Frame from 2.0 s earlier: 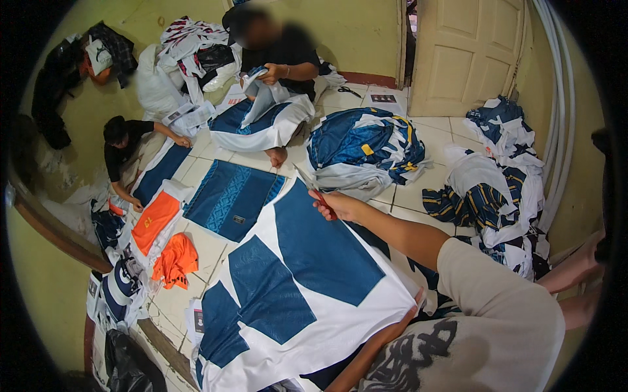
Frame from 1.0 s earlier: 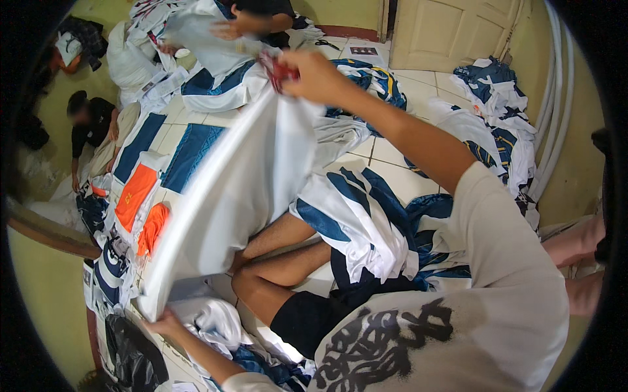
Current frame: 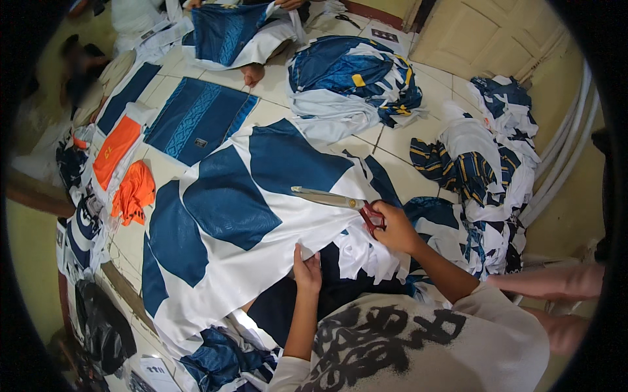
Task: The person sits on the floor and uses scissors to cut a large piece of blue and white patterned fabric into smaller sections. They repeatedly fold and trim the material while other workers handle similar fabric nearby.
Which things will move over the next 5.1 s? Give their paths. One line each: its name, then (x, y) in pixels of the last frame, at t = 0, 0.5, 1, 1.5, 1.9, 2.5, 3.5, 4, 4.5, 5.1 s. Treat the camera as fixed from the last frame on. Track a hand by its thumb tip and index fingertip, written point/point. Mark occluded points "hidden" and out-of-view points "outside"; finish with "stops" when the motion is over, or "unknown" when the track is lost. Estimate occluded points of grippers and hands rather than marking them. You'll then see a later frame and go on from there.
red-handled scissors: (351, 204) (346, 288) (343, 274) (337, 256) (353, 275) (342, 245) (306, 178) (299, 133) (297, 142) (322, 134)
large blue and white patterned fabric: (240, 220) (245, 216) (252, 229) (247, 229) (251, 230) (254, 236) (266, 243) (274, 226) (278, 239) (272, 211)
left hand: (297, 247)/(305, 243) (276, 229)/(289, 215) (306, 262)/(327, 242) (321, 263)/(348, 253) (305, 260)/(327, 246) (346, 270)/(359, 264) (384, 293)/(394, 274) (389, 296)/(399, 287) (382, 289)/(390, 281) (173, 282)/(179, 263)
right hand: (372, 230)/(372, 216) (370, 312)/(355, 312) (356, 281)/(358, 301) (348, 259)/(352, 279) (366, 278)/(359, 302) (341, 245)/(348, 264) (307, 176)/(313, 196) (292, 123)/(296, 145) (288, 147)/(290, 158) (353, 171)/(344, 163)

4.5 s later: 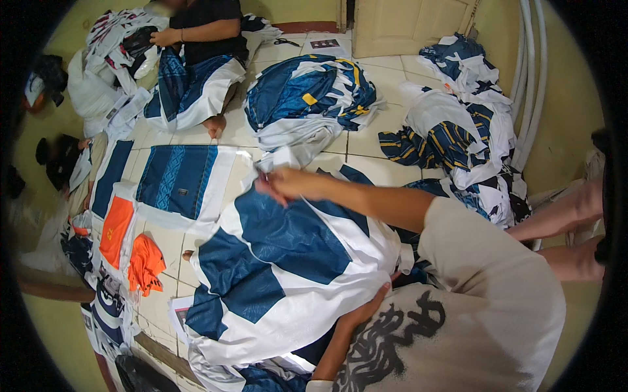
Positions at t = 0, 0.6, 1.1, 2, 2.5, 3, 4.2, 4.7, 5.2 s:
red-handled scissors: (265, 180) (279, 168) (360, 100) (361, 276) (344, 284) (334, 271) (273, 214) (266, 184) (243, 152)
large blue and white patterned fabric: (280, 269) (265, 247) (232, 245) (250, 249) (252, 258) (247, 265) (263, 278) (274, 270) (278, 288)
left hand: (389, 286)/(396, 275) (201, 334)/(202, 316) outside/(170, 386) (284, 263)/(296, 252) (295, 273)/(306, 250) (322, 275)/(346, 262) (376, 278)/(377, 256) (397, 288)/(402, 270) (394, 283)/(393, 288)
right hand: (259, 188)/(265, 196) (317, 191)/(307, 186) (339, 140)/(349, 137) (378, 280)/(377, 295) (360, 290)/(363, 308) (334, 267)/(347, 281) (273, 212)/(287, 227) (260, 179)/(271, 195) (246, 172)/(259, 181)

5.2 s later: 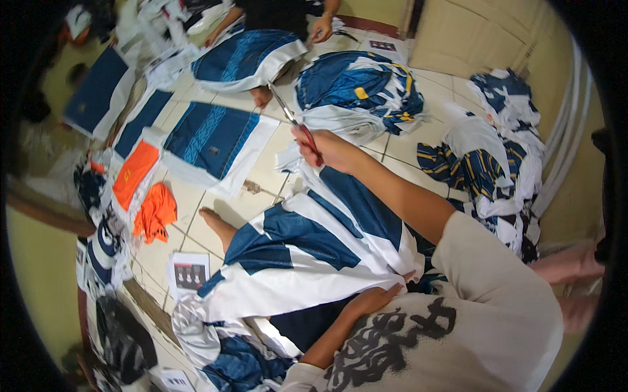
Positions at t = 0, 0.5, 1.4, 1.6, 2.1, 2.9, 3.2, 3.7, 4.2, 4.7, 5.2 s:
red-handled scissors: (295, 122) (345, 271) (407, 90) (377, 184) (389, 175) (365, 263) (377, 267) (375, 247) (347, 238) (328, 216) (313, 200)
large blue and white patterned fabric: (289, 265) (272, 273) (239, 208) (255, 220) (263, 249) (263, 245) (252, 257) (252, 262) (268, 257) (264, 263) (276, 253)
left hand: (403, 286)/(398, 292) (377, 294)/(387, 294) (132, 352)/(130, 337) (198, 345)/(209, 346) (322, 254)/(337, 253) (323, 244)/(338, 225) (325, 245)/(340, 227) (351, 235)/(364, 225) (349, 253)/(370, 247) (368, 256)/(374, 245) (387, 259)/(389, 243)
right hand: (294, 142)/(304, 154) (374, 288)/(365, 279) (384, 113)/(387, 104) (379, 196)/(380, 183) (419, 182)/(400, 204) (380, 267)/(386, 284) (385, 267)/(389, 280) (380, 237)/(381, 254) (347, 237)/(363, 249) (324, 213)/(341, 227) (314, 198)/(326, 216)

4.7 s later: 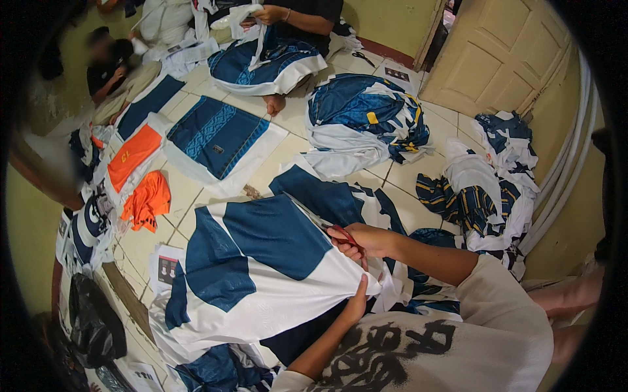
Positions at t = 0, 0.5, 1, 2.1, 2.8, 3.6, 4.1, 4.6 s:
red-handled scissors: (331, 231) (318, 214) (316, 181) (334, 295) (514, 116) (446, 111) (377, 202) (375, 294)
large blue and white patterned fabric: (255, 269) (271, 262) (279, 260) (268, 285) (265, 357) (222, 256) (247, 257) (252, 251)
left hand: (360, 276)/(367, 266) (381, 281)/(382, 265) (399, 302)/(408, 286) (395, 326)/(385, 321) outside (108, 378)/(101, 370) (309, 314)/(319, 318) (306, 267)/(315, 259)
right hand: (327, 228)/(341, 244) (319, 212)/(328, 231) (313, 181)/(319, 201) (369, 313)/(362, 301) (505, 123)/(510, 115) (430, 128)/(428, 124) (373, 230)/(373, 221) (391, 310)/(385, 319)

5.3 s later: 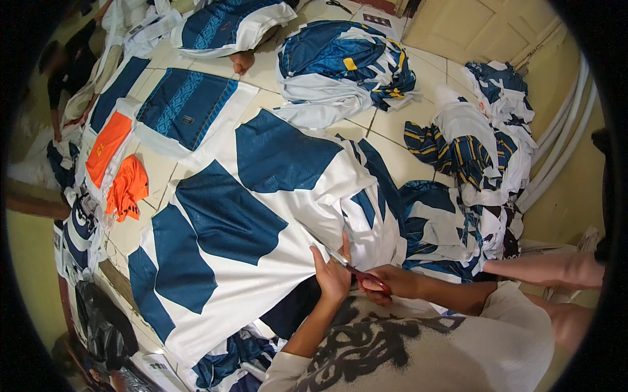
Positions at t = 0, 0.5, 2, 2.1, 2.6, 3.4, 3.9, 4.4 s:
red-handled scissors: (349, 268) (335, 215) (282, 167) (279, 158) (270, 120) (320, 215) outside (371, 133)
large blue and white patterned fabric: (235, 230) (235, 255) (253, 250) (257, 250) (251, 243) (224, 269) (166, 152) (221, 203)
left hand: (309, 248)/(330, 227) (341, 249)/(350, 237) (400, 283)/(408, 260) (404, 287)/(412, 264) (403, 295)/(407, 277) (322, 278)/(328, 255) (72, 339)/(67, 323) (159, 356)/(162, 358)
right hand: (361, 281)/(368, 294) (336, 215)/(340, 238) (280, 164)/(286, 186) (279, 155)/(283, 178) (267, 121)/(270, 140) (369, 234)/(359, 219) outside (372, 163)/(373, 154)

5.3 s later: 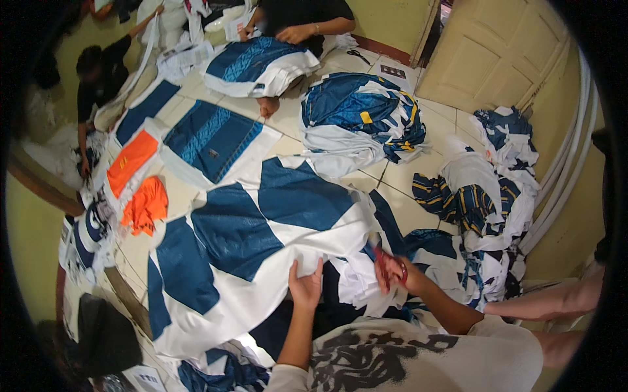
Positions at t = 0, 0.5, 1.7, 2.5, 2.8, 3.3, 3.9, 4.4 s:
red-handled scissors: (381, 259) (348, 294) (308, 234) (296, 214) (290, 194) (296, 156) (326, 297) (343, 83)
large blue and white patterned fabric: (250, 245) (244, 255) (243, 275) (247, 275) (251, 273) (263, 264) (246, 282) (207, 222)
left hand: (294, 263)/(301, 253) (302, 269)/(317, 249) (360, 283)/(362, 272) (390, 295)/(400, 278) (396, 309)/(404, 296) (396, 312)/(405, 309) (391, 318)/(384, 308) (115, 297)/(109, 286)
right hand: (384, 265)/(378, 274) (364, 303)/(364, 317) (312, 230)/(320, 251) (295, 206)/(302, 225) (289, 186)/(296, 208) (297, 155)/(303, 176) (361, 306)/(349, 295) (346, 103)/(345, 92)

